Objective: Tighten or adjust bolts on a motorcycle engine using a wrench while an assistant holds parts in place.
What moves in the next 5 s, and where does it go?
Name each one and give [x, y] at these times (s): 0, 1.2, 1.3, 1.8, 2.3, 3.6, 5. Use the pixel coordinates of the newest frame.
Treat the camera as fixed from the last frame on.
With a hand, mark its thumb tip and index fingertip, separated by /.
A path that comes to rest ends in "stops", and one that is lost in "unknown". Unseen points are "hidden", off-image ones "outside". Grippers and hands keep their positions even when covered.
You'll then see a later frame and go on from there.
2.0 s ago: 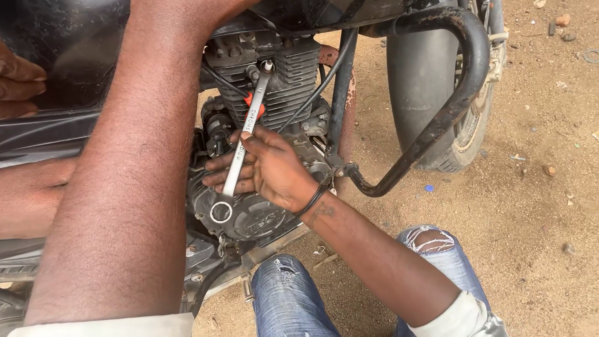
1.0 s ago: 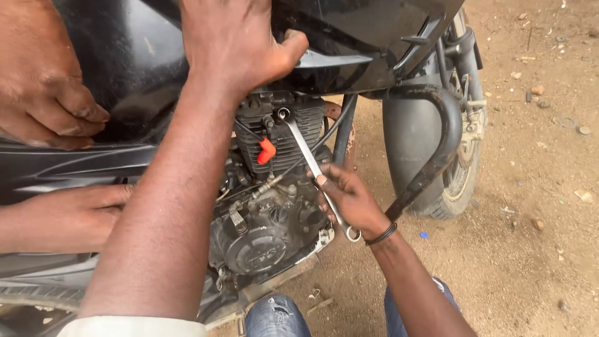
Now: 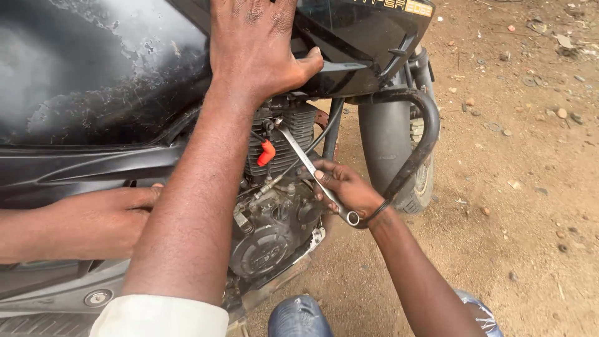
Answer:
silver ring wrench: [315, 172] [311, 176] [313, 175] [273, 189] [315, 172] [326, 161] [324, 173]
right hand: [317, 174]/[308, 173] [312, 179]/[298, 181] [315, 177]/[303, 182] [275, 184]/[262, 193] [320, 180]/[308, 177] [355, 168]/[338, 164] [341, 184]/[319, 165]

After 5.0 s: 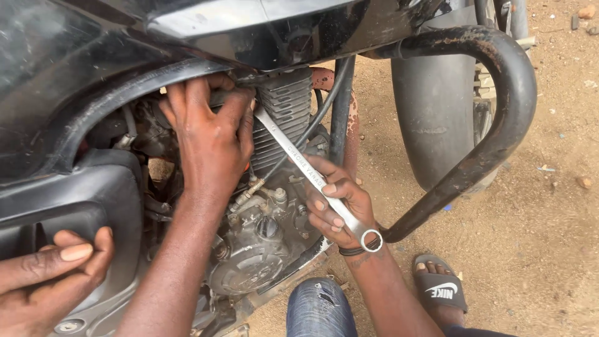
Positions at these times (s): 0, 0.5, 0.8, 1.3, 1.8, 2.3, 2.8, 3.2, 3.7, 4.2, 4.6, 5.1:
silver ring wrench: [310, 172] [278, 194] [231, 209] [295, 186] [310, 176] [245, 201] [301, 182] [245, 203] [304, 178] [253, 200] [309, 178] [246, 200]
left hand: [248, 111]/[247, 99] [228, 114]/[241, 81] [243, 120]/[254, 99] [250, 123]/[251, 102] [246, 129]/[243, 104] [247, 123]/[243, 100] [245, 131]/[243, 103] [257, 133]/[248, 99] [265, 135]/[248, 105] [265, 139]/[247, 105] [267, 135]/[247, 106] [268, 141]/[248, 103]
right hand: [334, 188]/[303, 159] [280, 201]/[258, 194] [230, 208]/[215, 216] [293, 191]/[273, 178] [315, 183]/[296, 165] [243, 202]/[231, 192] [308, 183]/[292, 171] [249, 206]/[241, 191] [306, 187]/[290, 171] [252, 207]/[238, 189] [318, 180]/[301, 166] [247, 205]/[240, 176]

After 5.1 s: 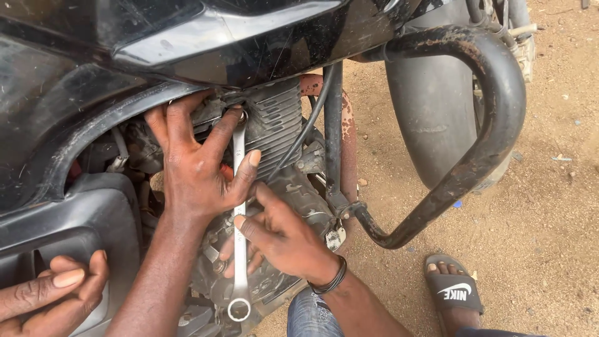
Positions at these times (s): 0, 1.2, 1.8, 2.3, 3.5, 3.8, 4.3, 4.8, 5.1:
silver ring wrench: [240, 211] [255, 215] [300, 193] [244, 216] [263, 216] [302, 196] [249, 218] [292, 203] [262, 219]
left hand: [258, 150]/[236, 113] [256, 157]/[237, 121] [251, 154]/[231, 118] [251, 156]/[237, 116] [246, 142]/[241, 117] stops
right hand: [240, 216]/[233, 187] [262, 229]/[253, 207] [303, 199]/[286, 184] [244, 221]/[232, 206] [261, 223]/[244, 210] [307, 201]/[290, 191] [248, 230]/[235, 214] [299, 210]/[280, 197] [265, 229]/[250, 214]

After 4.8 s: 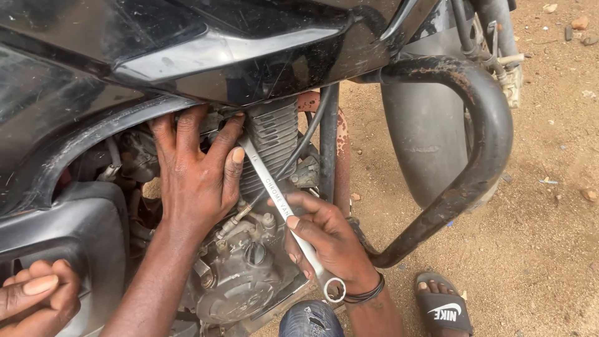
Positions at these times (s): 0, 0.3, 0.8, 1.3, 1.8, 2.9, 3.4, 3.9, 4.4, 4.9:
silver ring wrench: [285, 210] [254, 225] [292, 198] [244, 222] [293, 202] [279, 209] [266, 210] [295, 198] [297, 210] [317, 198]
left hand: [244, 147]/[238, 123] [244, 145]/[238, 124] [246, 147]/[238, 126] [243, 144]/[239, 125] [244, 144]/[237, 126] [229, 141]/[235, 124] [216, 147]/[234, 126] [236, 137]/[237, 126] [232, 126]/[226, 112] [235, 123]/[232, 109]
right hand: [292, 217]/[273, 203] [257, 235]/[242, 219] [303, 213]/[283, 204] [243, 235]/[232, 209] [306, 214]/[288, 192] [288, 225]/[275, 197] [267, 230]/[255, 202] [316, 217]/[297, 194] [322, 235]/[300, 218] [348, 240]/[321, 219]

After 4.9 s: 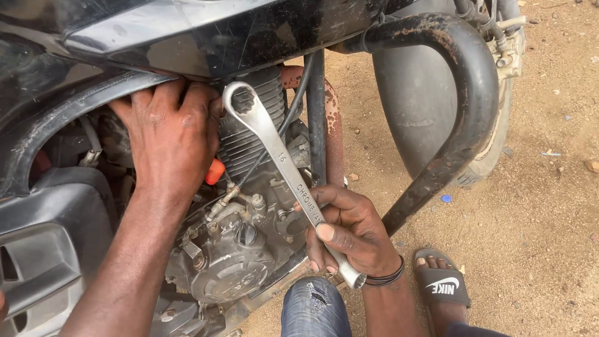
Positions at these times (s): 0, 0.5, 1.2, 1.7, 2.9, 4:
silver ring wrench: [295, 183] [396, 173] [551, 192] [536, 180] [526, 184] [513, 192]
left hand: [211, 110]/[205, 95] [214, 107]/[200, 94] [214, 106]/[200, 105] [215, 107]/[197, 105] [216, 115]/[208, 101] [218, 119]/[201, 112]
right hand: [327, 225]/[302, 205] [405, 263]/[374, 229] [567, 194]/[530, 169] [554, 179]/[507, 164] [542, 182]/[502, 171] [533, 185]/[497, 176]

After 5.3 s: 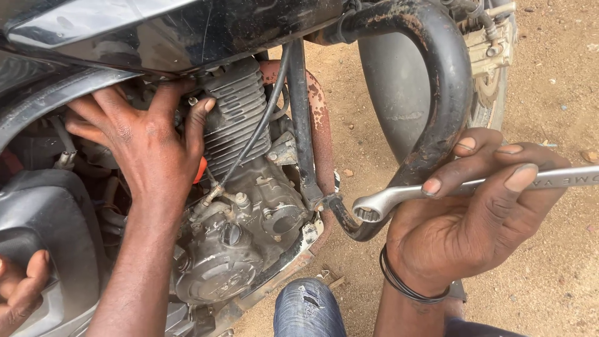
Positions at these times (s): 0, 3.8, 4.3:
silver ring wrench: [510, 182] [570, 182] [566, 184]
right hand: [535, 174]/[495, 168] [536, 176]/[501, 156] [537, 178]/[499, 157]

